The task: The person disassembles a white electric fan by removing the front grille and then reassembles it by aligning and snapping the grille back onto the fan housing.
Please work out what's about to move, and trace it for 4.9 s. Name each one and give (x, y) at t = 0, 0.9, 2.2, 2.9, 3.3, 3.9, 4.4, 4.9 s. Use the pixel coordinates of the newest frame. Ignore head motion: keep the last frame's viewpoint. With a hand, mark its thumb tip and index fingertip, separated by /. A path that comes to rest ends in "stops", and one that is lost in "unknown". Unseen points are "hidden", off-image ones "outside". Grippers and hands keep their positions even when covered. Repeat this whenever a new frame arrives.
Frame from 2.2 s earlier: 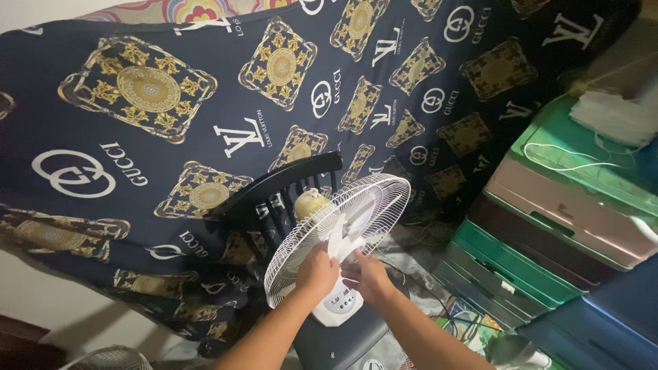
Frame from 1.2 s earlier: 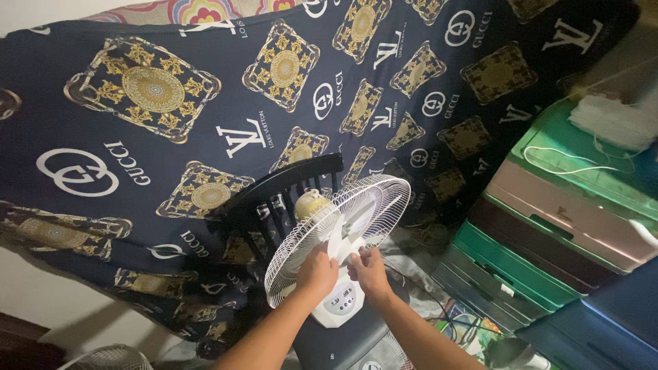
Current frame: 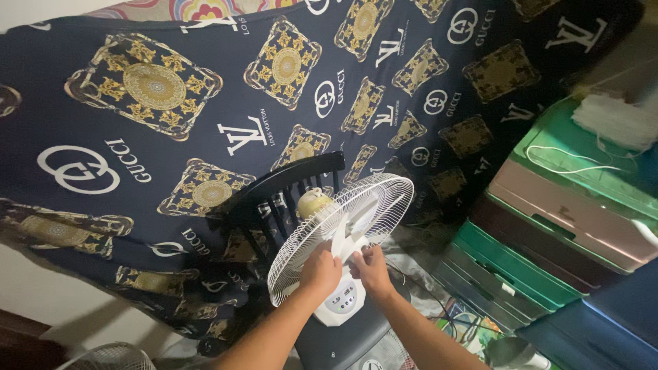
right hand: (355, 252)/(361, 253) (359, 253)/(362, 256) (361, 245)/(353, 259) (358, 248)/(349, 260) (360, 250)/(350, 258) (360, 252)/(350, 262) (359, 248)/(349, 259) (357, 247)/(347, 255)

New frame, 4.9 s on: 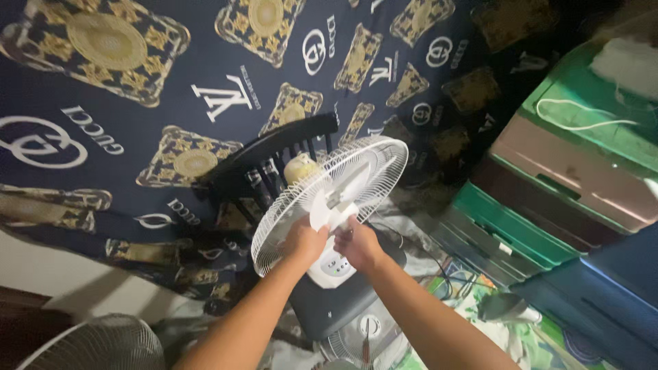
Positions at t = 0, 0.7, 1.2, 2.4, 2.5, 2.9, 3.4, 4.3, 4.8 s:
white fan blade locking cap: (351, 211) (350, 213) (350, 213) (350, 214) (349, 213) (351, 211) (350, 210) (351, 208) (335, 228)
left hand: (327, 226)/(319, 220) (325, 228)/(319, 223) (331, 226)/(320, 221) (333, 225)/(321, 221) (333, 224)/(321, 222) (332, 223)/(320, 219) (331, 224)/(323, 217) (330, 224)/(323, 219) (326, 248)/(311, 229)
right hand: (352, 216)/(342, 225) (348, 220)/(339, 230) (350, 215)/(342, 229) (350, 217)/(340, 229) (348, 217)/(339, 228) (350, 213)/(340, 229) (351, 214)/(339, 224) (354, 215)/(342, 226) (357, 255)/(359, 249)

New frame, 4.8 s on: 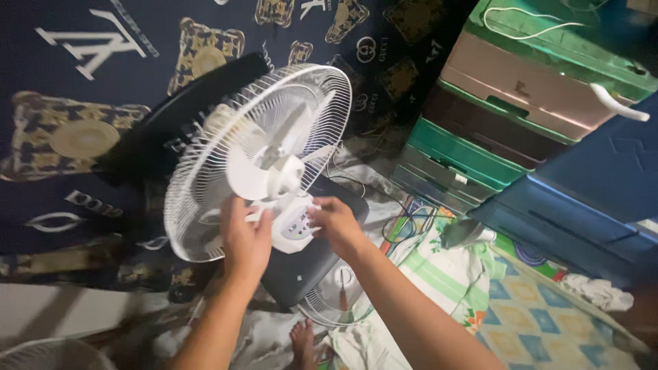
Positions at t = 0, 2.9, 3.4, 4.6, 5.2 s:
white front fan grille with rim band: (343, 286) hidden (431, 357) (444, 247) (454, 225)
screwdriver with red handle: (342, 294) (416, 361) outside outside hidden
right hand: (313, 212)/(315, 205) outside/(420, 360) outside outside outside/(453, 366)

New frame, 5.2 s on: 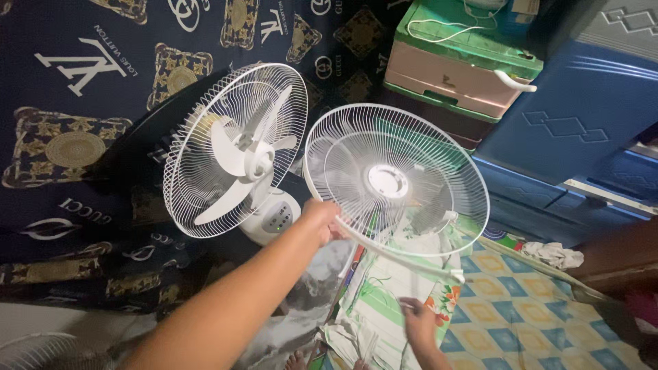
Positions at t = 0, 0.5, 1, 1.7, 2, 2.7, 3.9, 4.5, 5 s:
white front fan grille with rim band: (391, 182) (400, 121) (409, 79) (365, 63) (350, 75) (364, 78) (394, 121) (376, 181) (350, 213)
screwdriver with red handle: hidden hidden hidden hidden (378, 208) (479, 179) (487, 167) (456, 189) (396, 198)
left hand: (340, 210)/(340, 209) (325, 136)/(326, 145) (323, 88)/(326, 104) (287, 89)/(294, 100) (286, 100)/(286, 105) (307, 88)/(313, 107) (336, 126)/(341, 144) (321, 198)/(331, 204) (287, 242)/(300, 247)
right hand: (406, 306)/(402, 298) (376, 261)/(373, 247) (340, 247)/(339, 237) (311, 229)/(306, 221) (352, 213)/(351, 200) (445, 184)/(441, 168) (470, 188)/(482, 142) (448, 200)/(449, 182) (398, 212)/(390, 197)

